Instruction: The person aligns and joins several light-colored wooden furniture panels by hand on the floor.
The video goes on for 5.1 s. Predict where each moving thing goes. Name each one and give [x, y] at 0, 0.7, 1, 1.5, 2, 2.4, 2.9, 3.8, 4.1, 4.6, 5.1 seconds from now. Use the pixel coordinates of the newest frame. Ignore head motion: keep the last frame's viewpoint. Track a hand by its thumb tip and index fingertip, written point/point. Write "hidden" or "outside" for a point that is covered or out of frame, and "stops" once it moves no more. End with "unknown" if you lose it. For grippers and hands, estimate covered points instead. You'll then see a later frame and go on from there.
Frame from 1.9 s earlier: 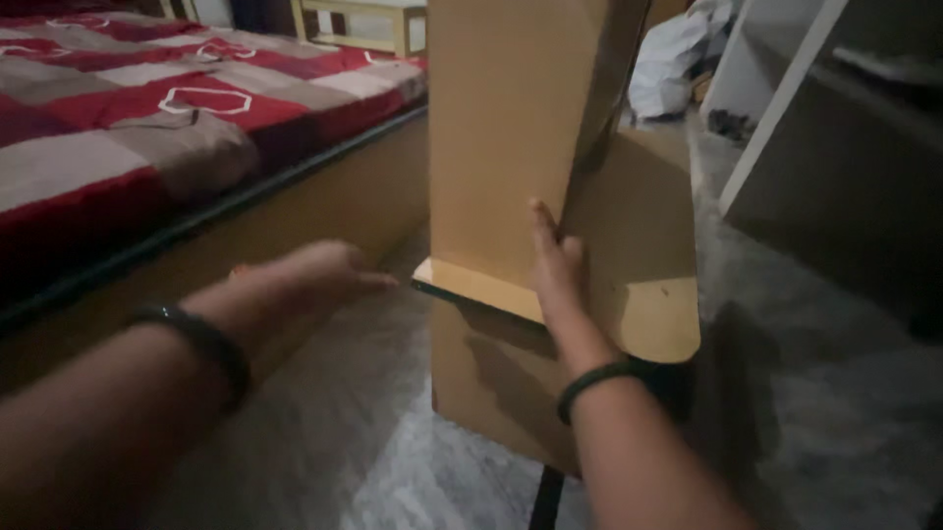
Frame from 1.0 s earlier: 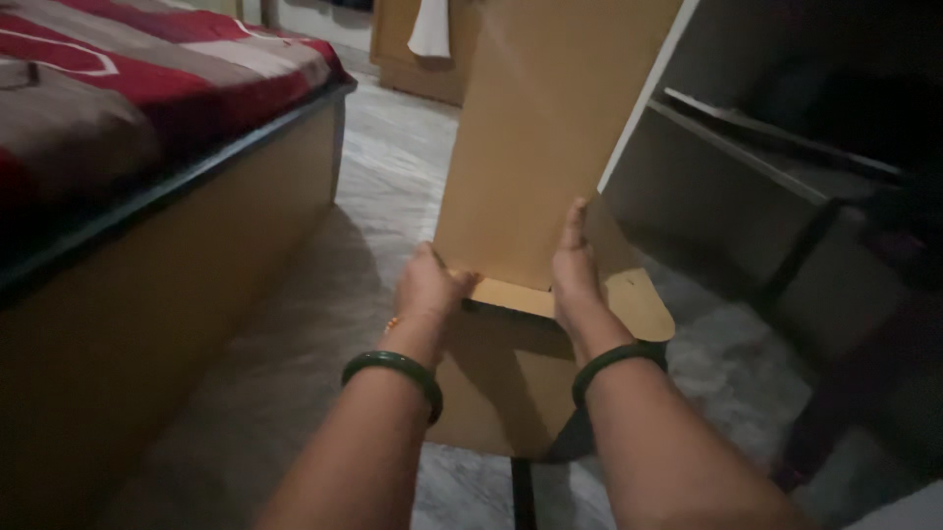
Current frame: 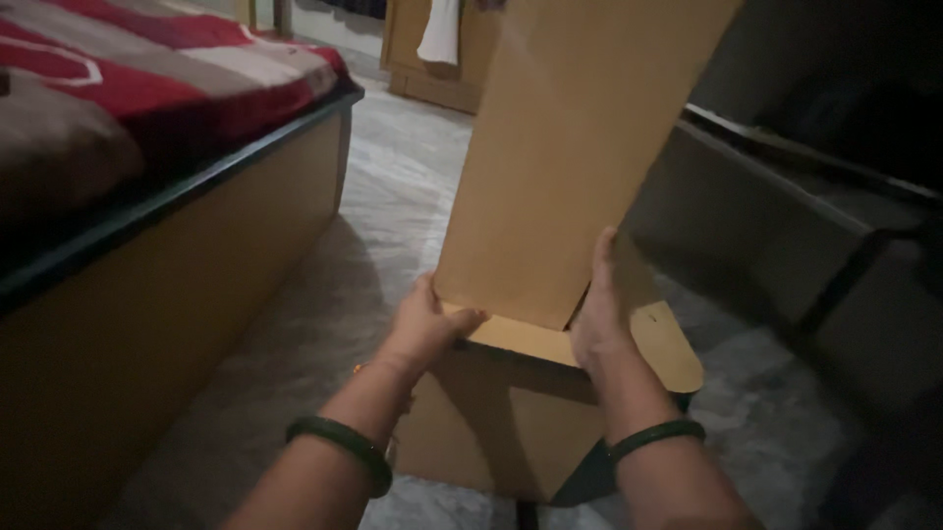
left hand: [482, 314]/[460, 277] [492, 304]/[444, 274] [492, 304]/[437, 276] [482, 303]/[431, 279] [484, 315]/[448, 288] [481, 306]/[445, 285] [495, 311]/[452, 297] [487, 299]/[455, 293] [492, 299]/[462, 294] [491, 310]/[443, 307] [490, 311]/[452, 321]
right hand: [612, 231]/[590, 246] [606, 230]/[585, 239] [600, 224]/[589, 254] [588, 224]/[582, 254] [606, 240]/[594, 259] [597, 240]/[578, 255] [587, 241]/[564, 243] [576, 239]/[550, 261] [576, 234]/[561, 253] [589, 253]/[570, 256] [653, 295]/[666, 299]

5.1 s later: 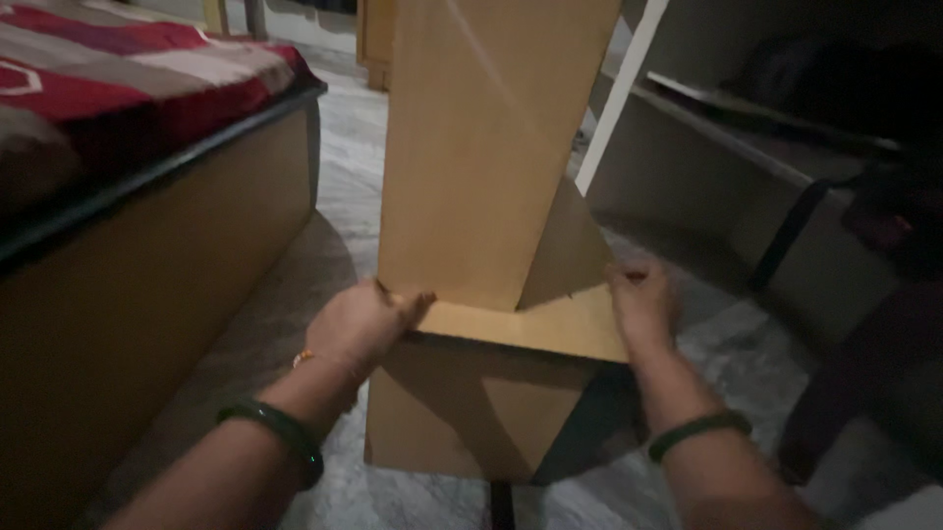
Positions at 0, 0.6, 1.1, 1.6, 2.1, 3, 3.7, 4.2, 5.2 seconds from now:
left hand: [430, 296]/[398, 310] [430, 299]/[396, 301] [425, 298]/[386, 300] [430, 300]/[405, 300] [426, 300]/[403, 301] [435, 306]/[412, 299] [434, 306]/[405, 310] [438, 305]/[416, 306] [432, 293]/[410, 312]
right hand: [610, 268]/[625, 271] [604, 285]/[608, 312] [622, 295]/[598, 316] [630, 294]/[606, 312] [632, 306]/[610, 321] [565, 241]/[542, 241] [563, 230]/[538, 230] [558, 227]/[532, 232] [524, 218]/[506, 241]

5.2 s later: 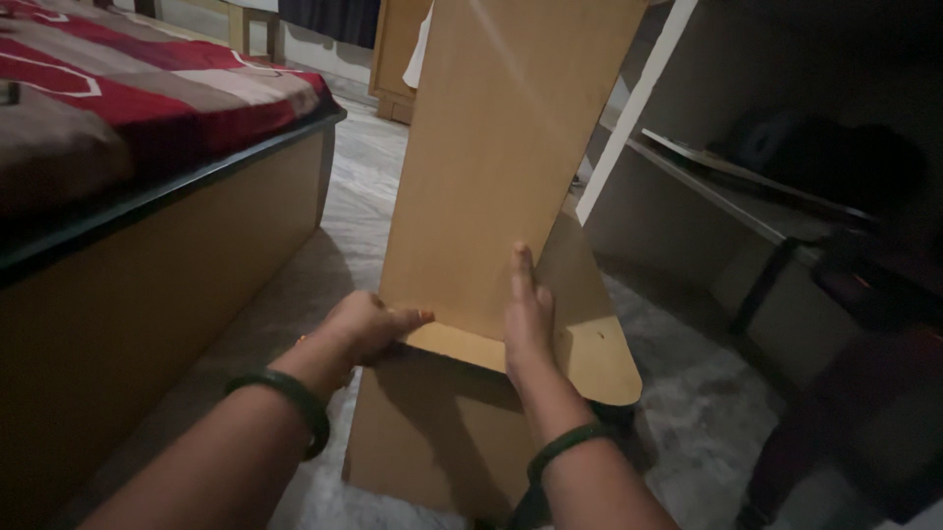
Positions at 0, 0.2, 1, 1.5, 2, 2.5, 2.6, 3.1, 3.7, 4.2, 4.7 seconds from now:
left hand: [431, 311]/[409, 328] [427, 315]/[399, 329] [431, 323]/[396, 328] [429, 321]/[395, 332] [427, 319]/[394, 332] [468, 369]/[458, 369] [520, 388]/[515, 375] [542, 400]/[556, 339] [541, 383]/[554, 342] [538, 400]/[558, 340] [542, 418]/[539, 380]
right hand: [522, 248]/[505, 270] [520, 249]/[500, 270] [532, 262]/[533, 280] [602, 297]/[611, 301] [594, 327]/[594, 355] [598, 332]/[590, 360] [601, 333]/[593, 361] [607, 335]/[588, 356] [600, 339]/[588, 361] [610, 345]/[596, 368] [566, 323]/[579, 318]

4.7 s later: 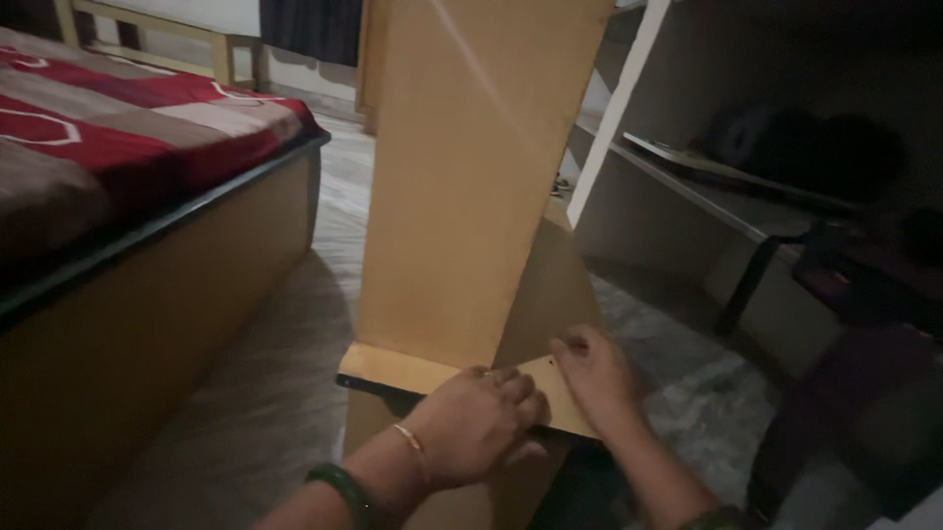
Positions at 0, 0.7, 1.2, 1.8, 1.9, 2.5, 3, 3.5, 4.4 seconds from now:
light wooden cabinet with tall upright panel: [458, 317] [470, 322] [471, 320] [469, 323] [471, 322] [473, 323] [473, 326] [457, 338] [459, 335]
left hand: [536, 452]/[530, 410] [365, 279]/[355, 294] [421, 334]/[382, 314] [426, 348]/[422, 337] [427, 350]/[422, 338] [427, 360]/[395, 348] [419, 370]/[403, 351] [410, 375]/[390, 362] [406, 360]/[383, 341]
right hand: [556, 343]/[569, 335] [546, 285]/[515, 288] [491, 289]/[507, 318] [514, 278]/[523, 295] [516, 277]/[507, 289] [518, 280]/[506, 297] [525, 275]/[520, 300] [505, 291]/[519, 270] [489, 289]/[496, 291]

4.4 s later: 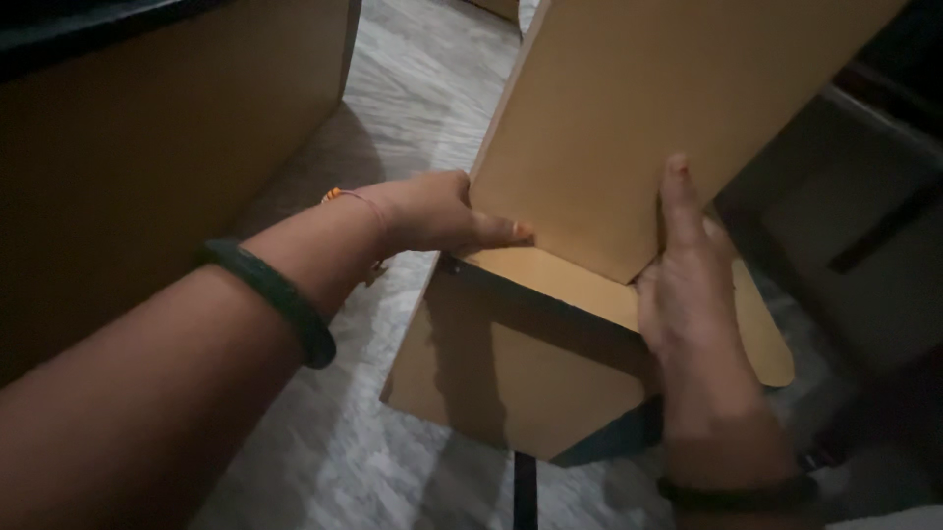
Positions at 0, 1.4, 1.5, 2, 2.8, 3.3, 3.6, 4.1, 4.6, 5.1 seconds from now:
light wooden cabinet with tall upright panel: [597, 218] [589, 205] [591, 209] [611, 217] [603, 213] [592, 202] [585, 212] [594, 197] [583, 213] [580, 216]
left hand: [529, 235]/[482, 209] [527, 228]/[494, 216] [530, 234]/[495, 222] [542, 241]/[491, 236] [542, 232]/[484, 237] [518, 214]/[471, 215] [497, 232]/[465, 230] [539, 247]/[479, 255] [550, 259]/[440, 199] [561, 248]/[464, 226]
right hand: [681, 161]/[649, 172] [663, 155]/[610, 189] [656, 154]/[628, 210] [698, 161]/[648, 230] [706, 169]/[654, 204] [652, 167]/[613, 219] [636, 177]/[607, 204] [621, 163]/[599, 219] [630, 166]/[602, 201] [628, 169]/[614, 216]

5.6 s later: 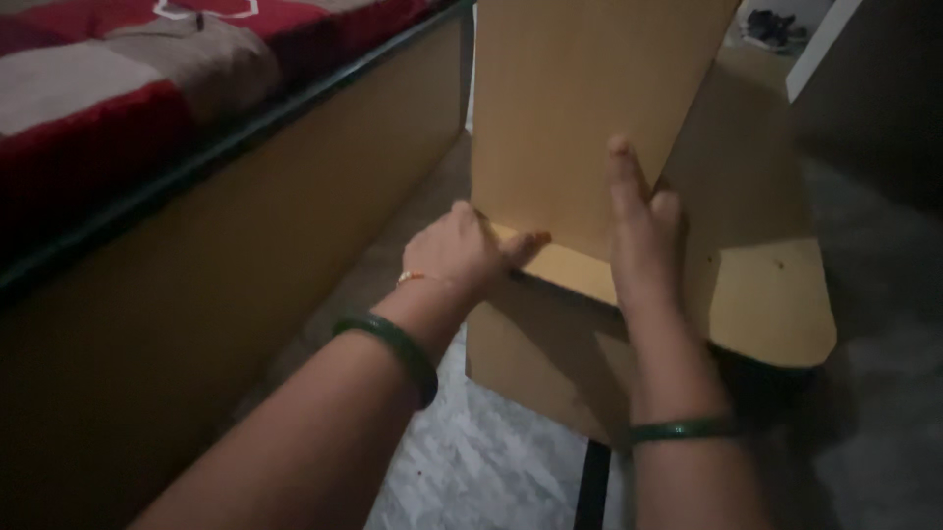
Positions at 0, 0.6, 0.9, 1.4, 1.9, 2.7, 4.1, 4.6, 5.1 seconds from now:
light wooden cabinet with tall upright panel: [586, 206] [586, 213] [594, 218] [592, 210] [590, 211] [590, 213] [565, 206] [571, 193] [572, 192]
left hand: [546, 237]/[471, 225] [537, 241]/[486, 237] [494, 224]/[493, 250] [514, 222]/[510, 241] [518, 230]/[492, 270] [514, 229]/[497, 258] [680, 365]/[724, 300] [667, 311]/[690, 260] [668, 307]/[690, 271]
right hand: [612, 147]/[635, 170] [614, 146]/[622, 197] [623, 162]/[628, 205] [620, 150]/[608, 204] [616, 151]/[609, 210] [615, 162]/[611, 208] [782, 274]/[750, 282] [801, 285]/[767, 281] [798, 285]/[757, 285]

